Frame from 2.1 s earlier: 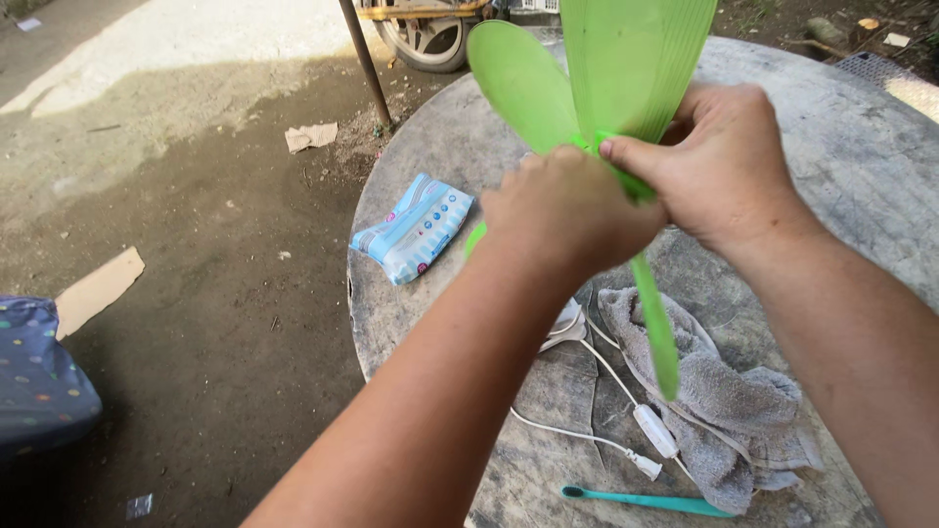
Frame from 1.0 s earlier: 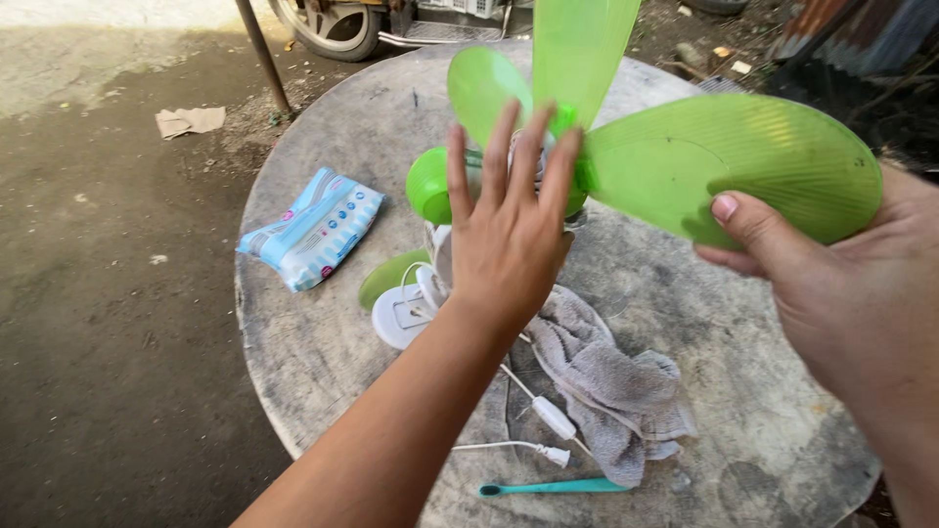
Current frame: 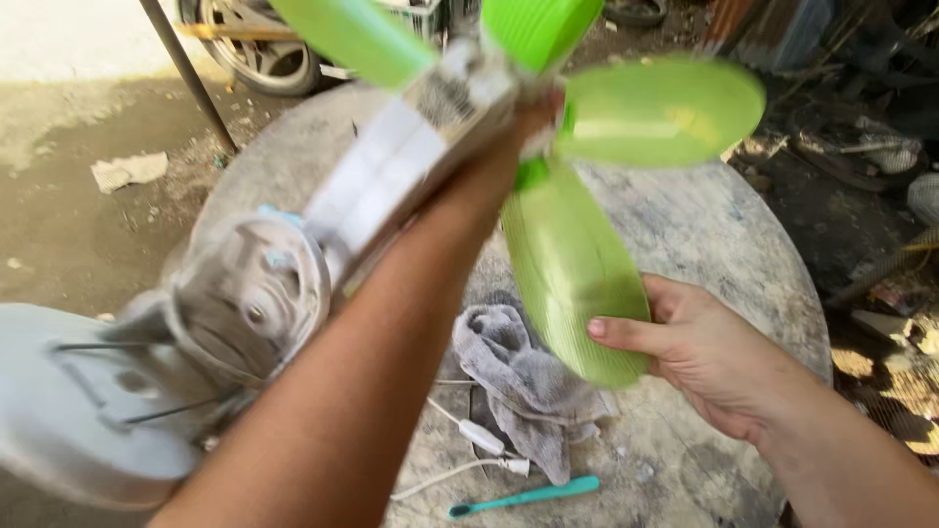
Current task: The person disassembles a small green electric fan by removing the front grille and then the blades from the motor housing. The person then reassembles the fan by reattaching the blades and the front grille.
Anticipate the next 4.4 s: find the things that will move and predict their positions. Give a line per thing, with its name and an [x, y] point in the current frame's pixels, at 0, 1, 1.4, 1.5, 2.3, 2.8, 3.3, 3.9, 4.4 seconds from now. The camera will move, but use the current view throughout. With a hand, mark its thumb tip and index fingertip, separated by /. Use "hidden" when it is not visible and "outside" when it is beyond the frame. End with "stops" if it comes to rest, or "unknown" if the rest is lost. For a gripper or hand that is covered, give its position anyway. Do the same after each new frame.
green and white clip fan: [477, 117] [432, 321] [442, 339] [441, 338] [440, 320] [390, 247] [365, 192] [383, 194] [386, 202]
left hand: [558, 103]/[534, 102] [461, 306]/[415, 350] [473, 338]/[426, 375] [473, 336]/[428, 373] [468, 318]/[440, 350] [439, 232]/[371, 287] [412, 173]/[407, 216] [430, 169]/[440, 192] [407, 172]/[445, 201]
right hand: [590, 314]/[588, 286] [458, 356]/[487, 373] [465, 386]/[481, 407] [465, 384]/[476, 405] [456, 364]/[468, 385] [438, 288]/[446, 293] [430, 230]/[434, 235] [438, 226]/[442, 235] [438, 239]/[456, 241]

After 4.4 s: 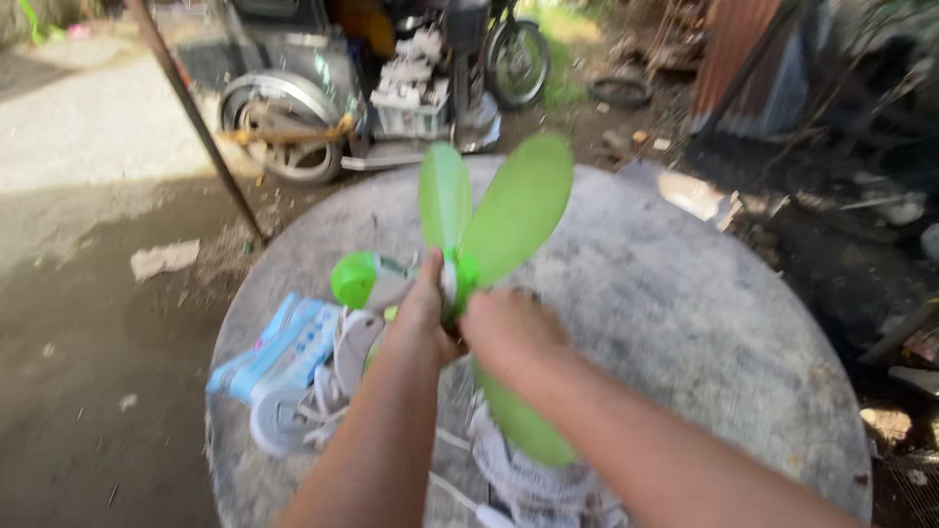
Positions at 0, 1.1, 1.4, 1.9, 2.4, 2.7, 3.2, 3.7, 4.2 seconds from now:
green and white clip fan: [418, 286] [402, 316] [382, 295] [375, 281] [391, 305] [402, 302] [429, 321] [425, 315] [421, 308]
left hand: [437, 256]/[472, 281] [401, 282]/[426, 288] [384, 270]/[396, 265] [377, 252]/[375, 276] [407, 264]/[416, 282] [429, 291]/[435, 287] [457, 317]/[440, 318] [458, 310]/[426, 298] [455, 300]/[422, 290]
right hand: [469, 324]/[485, 325] [531, 333]/[551, 313] [552, 351]/[564, 347] [555, 354]/[561, 356] [546, 373]/[555, 348] [546, 357]/[536, 329] [481, 363]/[490, 356] [478, 361]/[472, 364] [472, 357]/[469, 368]

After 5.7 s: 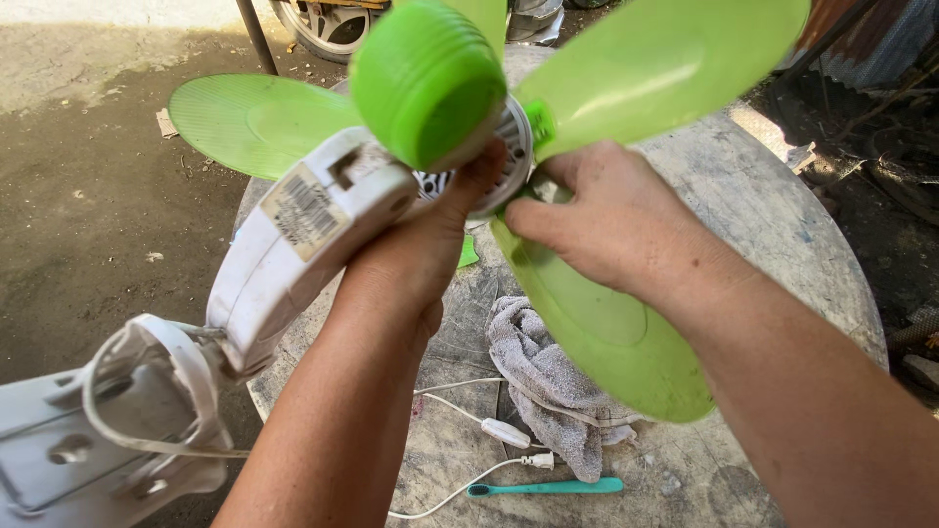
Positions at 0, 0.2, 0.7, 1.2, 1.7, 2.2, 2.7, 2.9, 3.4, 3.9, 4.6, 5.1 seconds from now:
green and white clip fan: [448, 161] [436, 127] [489, 129] [492, 135] [492, 181] [454, 210] [473, 157] [462, 143] [489, 201] [451, 181] [480, 152] [466, 150]
left hand: [498, 150]/[442, 139] [469, 118]/[420, 135] [516, 119]/[458, 127] [529, 121]/[529, 167] [518, 166]/[530, 209] [484, 176]/[492, 198] [441, 121]/[513, 154] [407, 96]/[502, 136] [449, 143]/[513, 226] [456, 192]/[392, 95] [516, 191]/[496, 106] [489, 182]/[503, 135]
right hand: [513, 212]/[529, 207] [535, 181]/[578, 137] [633, 167]/[700, 103] [662, 171]/[711, 113] [618, 212]/[666, 173] [536, 284]/[542, 283] [503, 213]/[476, 212] [475, 263]/[475, 291] [582, 3]/[573, 11] [564, 65]/[553, 61] [642, 32]/[636, 10] [507, 186]/[522, 173]

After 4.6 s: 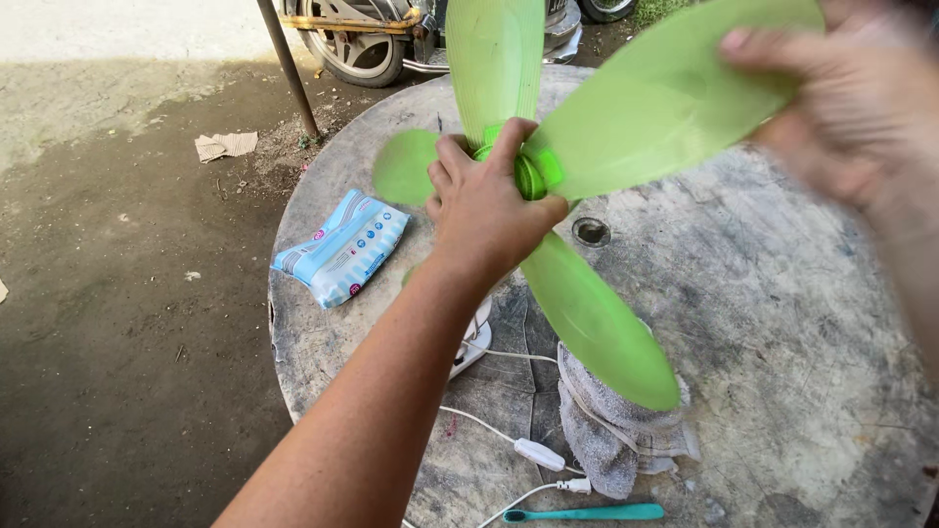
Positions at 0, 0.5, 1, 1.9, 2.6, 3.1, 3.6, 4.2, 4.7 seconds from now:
green and white clip fan: [521, 173] [505, 170] [519, 173] [503, 183] [504, 209] [520, 191] [524, 208] [485, 214] [463, 251]
left hand: [555, 210]/[535, 127] [527, 200]/[541, 155] [531, 226]/[552, 182] [514, 123]/[449, 85] [474, 86]/[478, 102] [566, 115]/[504, 131] [549, 119]/[513, 175] [487, 113]/[467, 138] [396, 211]/[392, 254]
right hand: [688, 57]/[679, 35] [547, 205]/[560, 191] [556, 216]/[571, 222] [517, 236]/[528, 237] [528, 217]/[549, 202] [540, 228]/[559, 232] [532, 242]/[553, 251] [538, 244]/[532, 232] [530, 298]/[535, 293]

